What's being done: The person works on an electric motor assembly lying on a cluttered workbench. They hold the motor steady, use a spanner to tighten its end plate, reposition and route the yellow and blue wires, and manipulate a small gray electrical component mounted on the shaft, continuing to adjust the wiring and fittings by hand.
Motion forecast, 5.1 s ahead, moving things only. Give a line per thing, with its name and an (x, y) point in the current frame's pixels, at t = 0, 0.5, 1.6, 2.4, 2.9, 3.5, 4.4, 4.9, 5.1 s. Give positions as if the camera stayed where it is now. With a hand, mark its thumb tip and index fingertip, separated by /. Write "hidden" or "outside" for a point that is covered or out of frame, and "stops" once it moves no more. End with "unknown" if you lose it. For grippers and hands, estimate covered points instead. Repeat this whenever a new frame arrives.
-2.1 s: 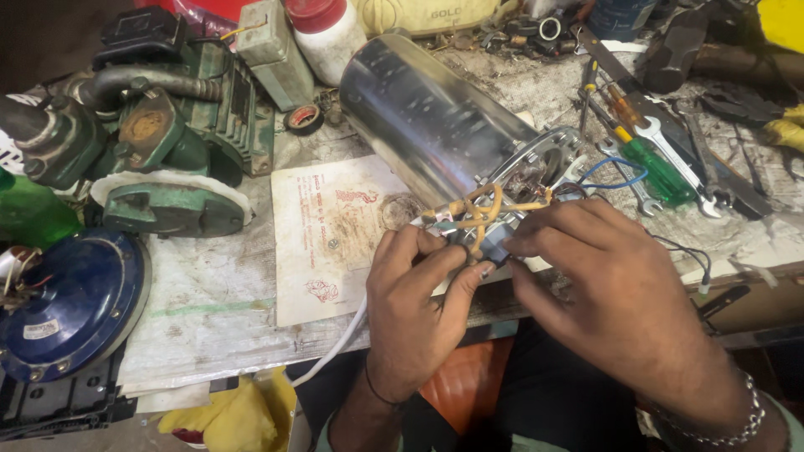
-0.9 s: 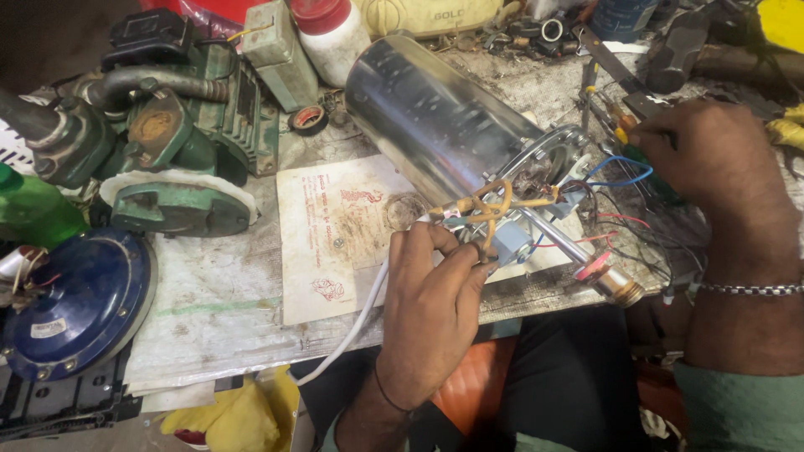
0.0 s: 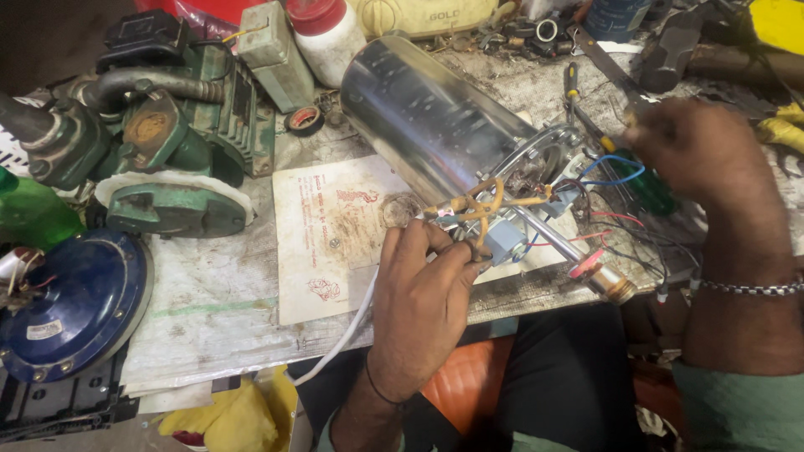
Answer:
amber-handled screwdriver: (632, 119) (739, 249) (551, 307) (548, 301) (576, 321) (541, 299) (537, 293) (534, 297) (530, 298)
right hand: (626, 136)/(649, 127) (664, 257)/(676, 212) (548, 327)/(546, 286) (543, 325)/(547, 284) (551, 317)/(566, 281) (539, 313)/(545, 279) (553, 310)/(546, 278) (545, 318)/(548, 284) (546, 318)/(550, 286)

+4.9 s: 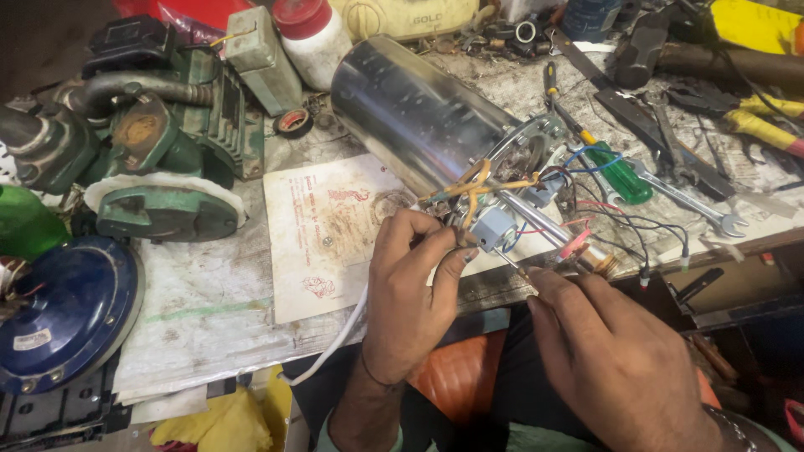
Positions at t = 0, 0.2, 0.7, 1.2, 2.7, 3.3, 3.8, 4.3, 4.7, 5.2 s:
amber-handled screwdriver: (524, 274) (523, 273) (521, 273) (519, 272) (519, 270) (513, 270) (508, 269) (509, 268) (513, 269) (713, 144)
left hand: (469, 254)/(460, 236) (457, 265)/(451, 243) (414, 237)/(415, 211) (406, 224)/(402, 222) (434, 226)/(430, 218) (437, 226)/(432, 219) (434, 225)/(432, 220) stops
right hand: (536, 307)/(538, 274) (536, 307)/(540, 275) (534, 308)/(539, 277) (535, 312)/(536, 277) (536, 302)/(533, 270) (525, 303)/(525, 263) (524, 308)/(523, 267) (530, 308)/(521, 260) (525, 307)/(525, 274) (695, 179)/(703, 153)

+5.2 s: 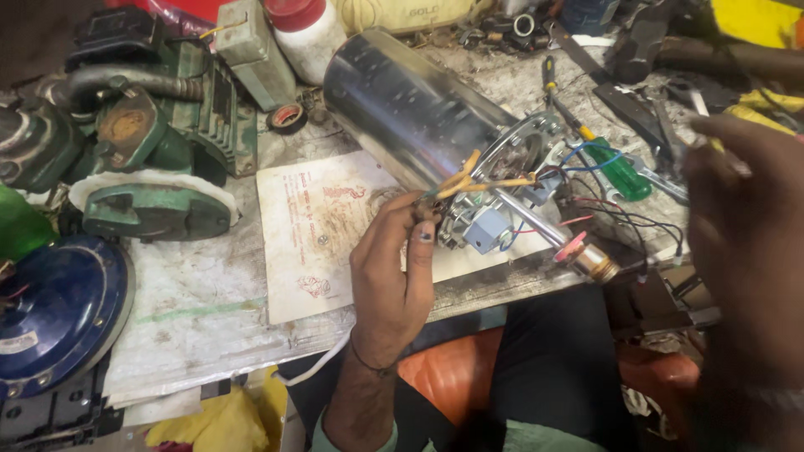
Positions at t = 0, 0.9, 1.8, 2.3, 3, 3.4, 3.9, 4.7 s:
amber-handled screwdriver: (714, 141) (637, 149) stops
small gray electrical component with rod: (485, 230) (477, 235) (482, 238) (483, 239) (500, 253) (519, 253) stops
left hand: (427, 222)/(427, 214) (446, 235)/(431, 211) (457, 228)/(438, 208) (456, 230)/(442, 209) (456, 236)/(444, 211) (455, 234)/(439, 211) (454, 235)/(435, 213) (453, 229)/(440, 208)
right hand: (695, 175)/(703, 149) (491, 260)/(496, 205) (482, 245)/(507, 223) (482, 243)/(500, 217) (486, 249)/(514, 235) (504, 276)/(548, 232) (502, 262)/(536, 241) (482, 253)/(492, 204)

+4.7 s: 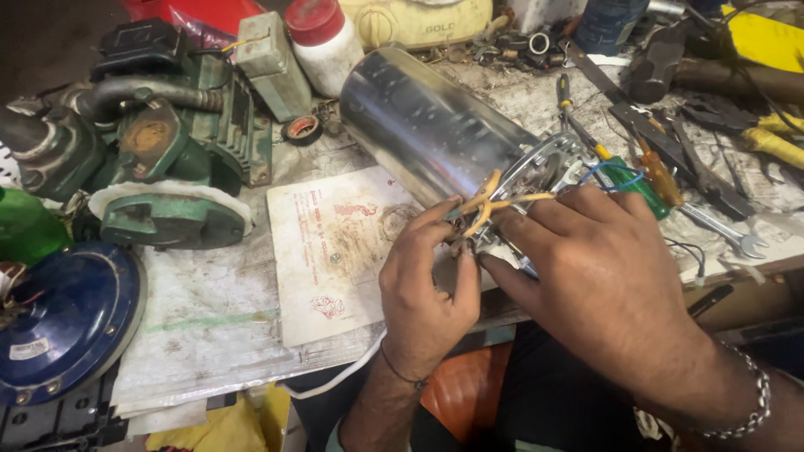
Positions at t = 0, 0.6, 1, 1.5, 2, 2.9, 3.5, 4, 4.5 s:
left hand: (466, 245)/(454, 224) (465, 245)/(455, 225) (465, 243)/(455, 224) (465, 246)/(455, 225) (467, 246)/(454, 226) (497, 277)/(490, 263) (501, 264)/(495, 241) (493, 250)/(483, 246) (490, 251)/(479, 238)
right hand: (495, 270)/(507, 220) (492, 257)/(510, 230) (494, 253)/(515, 235) (504, 301)/(531, 240) (521, 290)/(547, 249) (528, 302)/(532, 227) (529, 316)/(522, 225) (528, 326)/(528, 231) (528, 329)/(527, 235)

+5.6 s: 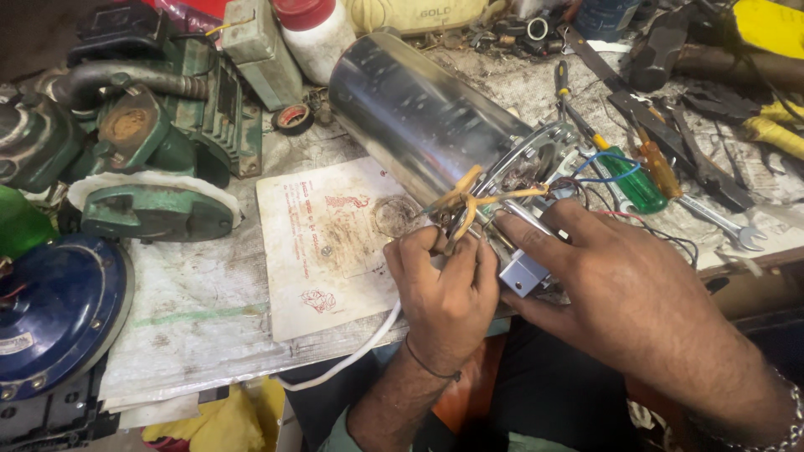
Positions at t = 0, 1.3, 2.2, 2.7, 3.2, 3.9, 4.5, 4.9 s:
small gray electrical component with rod: (524, 272) (524, 272) (524, 272) (524, 272) (524, 272) (524, 272) (524, 272) (532, 287)
yellow sleeved wires: (470, 198) (462, 200) (461, 199) (464, 203) (462, 201) (453, 207) (453, 204) (453, 197)
left hand: (485, 244)/(474, 233) (480, 234)/(455, 196) (486, 239)/(451, 199) (483, 239)/(453, 205) (481, 242)/(452, 205) (477, 248)/(438, 208) (477, 240)/(443, 205) (465, 240)/(451, 185)
right hand: (521, 307)/(511, 218) (530, 305)/(513, 215) (507, 229)/(472, 142) (506, 223)/(494, 167) (501, 227)/(504, 176) (508, 231)/(494, 170) (540, 334)/(533, 301) (513, 281)/(508, 254)

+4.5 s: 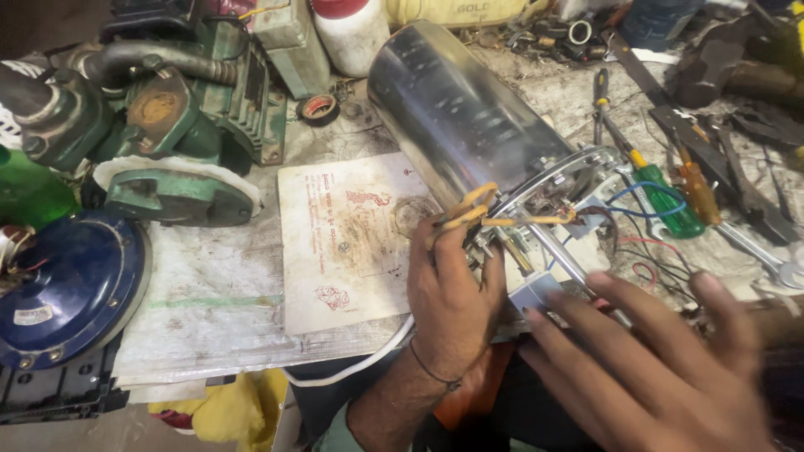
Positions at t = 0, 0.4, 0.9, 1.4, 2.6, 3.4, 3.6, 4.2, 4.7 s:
steel cylindrical motor assembly: (472, 131) (473, 129) (463, 134) (459, 136) stops
small gray electrical component with rod: (534, 293) (547, 309) (563, 330) (587, 332) (587, 332) (587, 332) (587, 332) (581, 337) (580, 341)
yellow sleeved wires: (475, 211) (476, 203) (488, 205) (485, 208) (464, 214) (457, 213) (459, 213) stops
left hand: (495, 249)/(464, 211) (483, 248)/(475, 191) (493, 245)/(483, 204) (481, 244)/(477, 202) (470, 249)/(466, 204) (467, 251)/(462, 204) (469, 249)/(462, 205) (473, 251)/(465, 205) (470, 253)/(470, 199)
right hand: (553, 352)/(549, 318) (530, 296)/(527, 267) (541, 297)/(571, 299) (561, 348)/(635, 333) (606, 342)/(635, 365) (574, 372)/(630, 359) (546, 352)/(610, 328) (557, 332)/(573, 300) (544, 312)/(566, 290)

